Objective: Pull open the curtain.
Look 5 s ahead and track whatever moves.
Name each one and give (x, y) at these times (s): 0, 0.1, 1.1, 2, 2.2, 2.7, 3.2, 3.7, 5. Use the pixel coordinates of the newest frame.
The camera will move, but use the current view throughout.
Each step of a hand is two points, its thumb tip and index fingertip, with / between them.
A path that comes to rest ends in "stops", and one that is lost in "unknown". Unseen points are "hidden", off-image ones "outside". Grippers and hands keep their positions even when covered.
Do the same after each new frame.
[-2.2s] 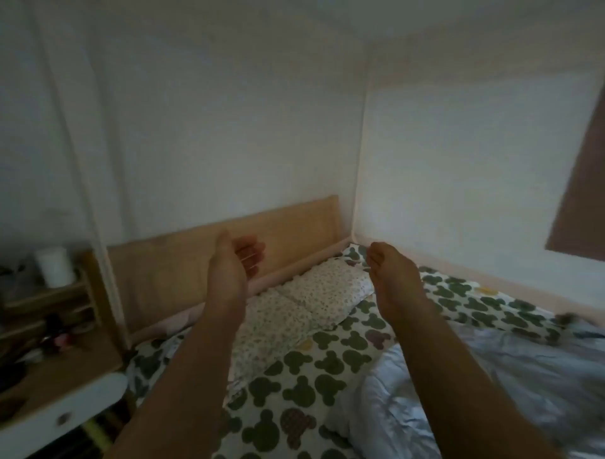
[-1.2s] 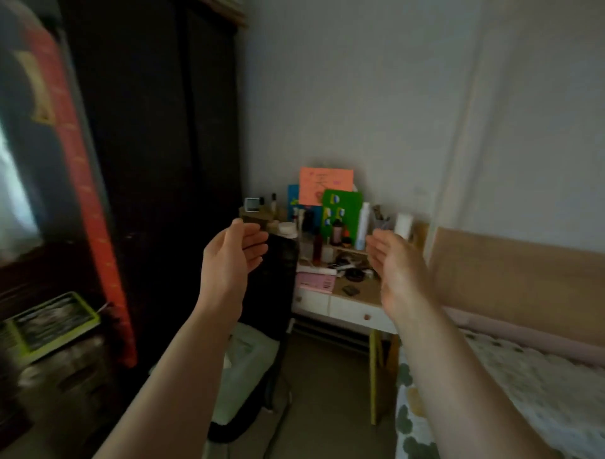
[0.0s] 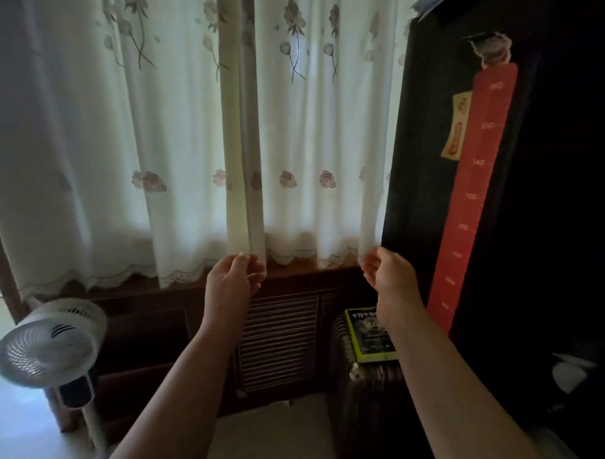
cream floral curtain panel: (128, 142) (128, 142) (128, 142) (128, 142) (178, 146) (169, 151) (120, 147) (92, 134) (15, 135)
cream floral curtain panel: (321, 137) (321, 137) (321, 137) (318, 154) (323, 152) (288, 156) stops
left hand: (245, 255)/(259, 257) (235, 247)/(249, 250) (209, 189)/(198, 187) (231, 169)/(222, 172) (223, 168)/(224, 170) (212, 158)/(208, 167) (161, 159)/(159, 170) (138, 146)/(97, 138) outside
right hand: (378, 252)/(364, 253) (360, 239)/(348, 239) (270, 188)/(275, 188) (259, 180)/(256, 181) (262, 178)/(263, 179) (227, 169)/(237, 165) (192, 176)/(196, 180) (159, 164)/(180, 157) (28, 167)/(26, 171)

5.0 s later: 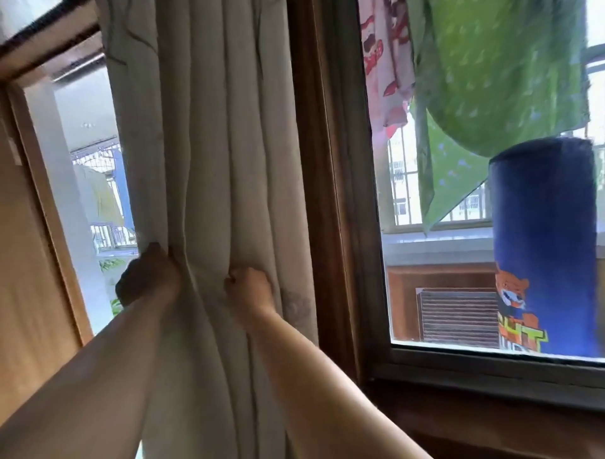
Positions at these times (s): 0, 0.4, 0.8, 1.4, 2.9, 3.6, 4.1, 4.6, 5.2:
cream floral curtain panel: (216, 222) (173, 237) (153, 225) (153, 225) hidden hidden hidden hidden hidden
left hand: (171, 244)/(156, 256) (153, 257)/(113, 252) (282, 218)/(222, 181) (597, 189)/(492, 163) outside outside unknown
right hand: (229, 281)/(228, 287) (227, 291)/(218, 281) (347, 248)/(338, 249) outside unknown

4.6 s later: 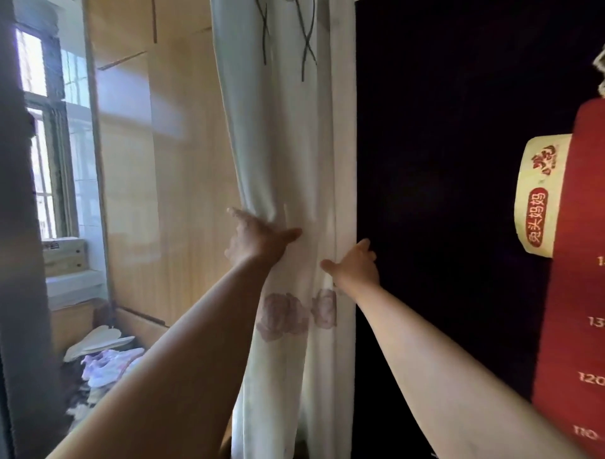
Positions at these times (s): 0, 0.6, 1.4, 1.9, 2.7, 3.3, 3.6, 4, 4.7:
cream floral curtain panel: (295, 227) (292, 227) (300, 213) (312, 209) (308, 213) (313, 210) (333, 212) stops
left hand: (301, 227)/(235, 212) (278, 222)/(265, 229) (280, 219)/(268, 224) (289, 223)/(285, 225) (289, 233)/(277, 227) (275, 230)/(268, 226) (255, 249)/(254, 253) (248, 346)/(245, 314) unknown
right hand: (323, 262)/(365, 241) (319, 257)/(319, 262) (315, 242)/(311, 233) (327, 238)/(323, 235) (323, 238)/(327, 235) (328, 240)/(324, 230) (351, 251)/(344, 251) (407, 315)/(379, 319) outside/(469, 421)

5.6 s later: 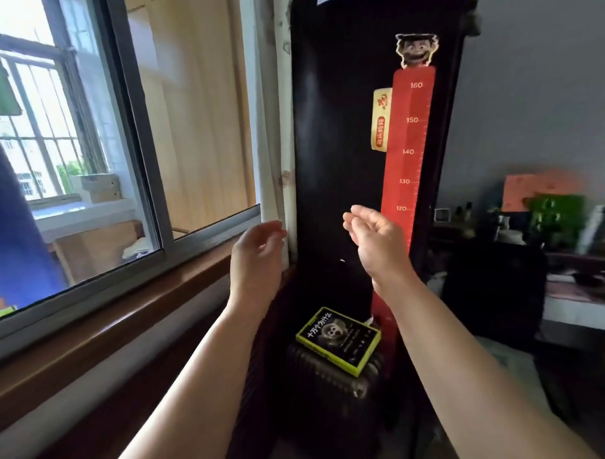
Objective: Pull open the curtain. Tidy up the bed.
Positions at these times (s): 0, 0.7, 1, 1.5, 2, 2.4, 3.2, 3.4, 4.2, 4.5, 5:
left hand: (276, 232)/(287, 222) (583, 249)/(604, 237) outside outside outside outside outside outside outside outside outside
right hand: (356, 219)/(351, 207) outside outside outside outside outside outside outside outside outside outside

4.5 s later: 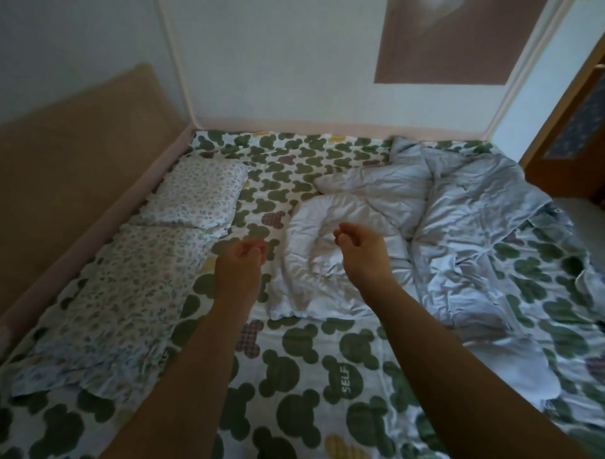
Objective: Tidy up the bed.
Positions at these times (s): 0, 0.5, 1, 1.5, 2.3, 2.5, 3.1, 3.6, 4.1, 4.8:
light grey quilt: (421, 232) (421, 232) (421, 232) (382, 256) (353, 277) (341, 284) (336, 306) (341, 313) (316, 333) (320, 349)
left hand: (256, 248)/(269, 241) (298, 264)/(300, 265) (301, 307)/(301, 287) (287, 298)/(291, 297) (232, 332)/(231, 331) (212, 347)/(210, 347) (241, 385)/(251, 362) (235, 368)/(236, 368) (190, 412)/(190, 413) (233, 424)/(231, 425)
right hand: (343, 232)/(341, 222) (344, 259)/(344, 254) (333, 309)/(337, 291) (333, 304)/(331, 305) (275, 345)/(273, 344) (256, 357)/(254, 359) (304, 365)/(303, 352) (296, 381)/(297, 382) (252, 425)/(253, 429) (310, 439)/(315, 443)

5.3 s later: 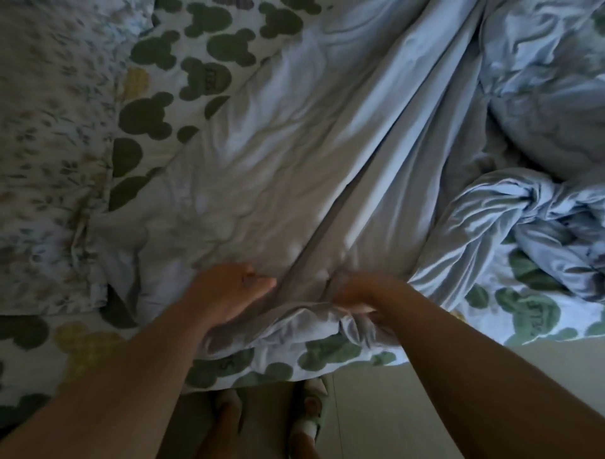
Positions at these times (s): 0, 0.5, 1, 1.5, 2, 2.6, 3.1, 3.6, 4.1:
light grey quilt: (369, 180) (342, 157) (303, 140) (257, 99) (216, 75) (252, 106) (248, 121) (180, 69) (182, 50)
left hand: (269, 284)/(261, 269) (182, 182)/(159, 173) (175, 156)/(174, 167) (90, 132)/(98, 142) (63, 100)/(73, 117) (102, 96)/(87, 90) (111, 96)/(103, 98) (54, 71)/(45, 77) (63, 85)/(57, 101)
right hand: (331, 299)/(340, 293) (253, 163)/(253, 143) (232, 119)/(219, 92) (153, 72)/(157, 69) (109, 88)/(99, 66) (175, 53)/(169, 40) (195, 52)/(200, 49) outside (113, 78)/(109, 50)

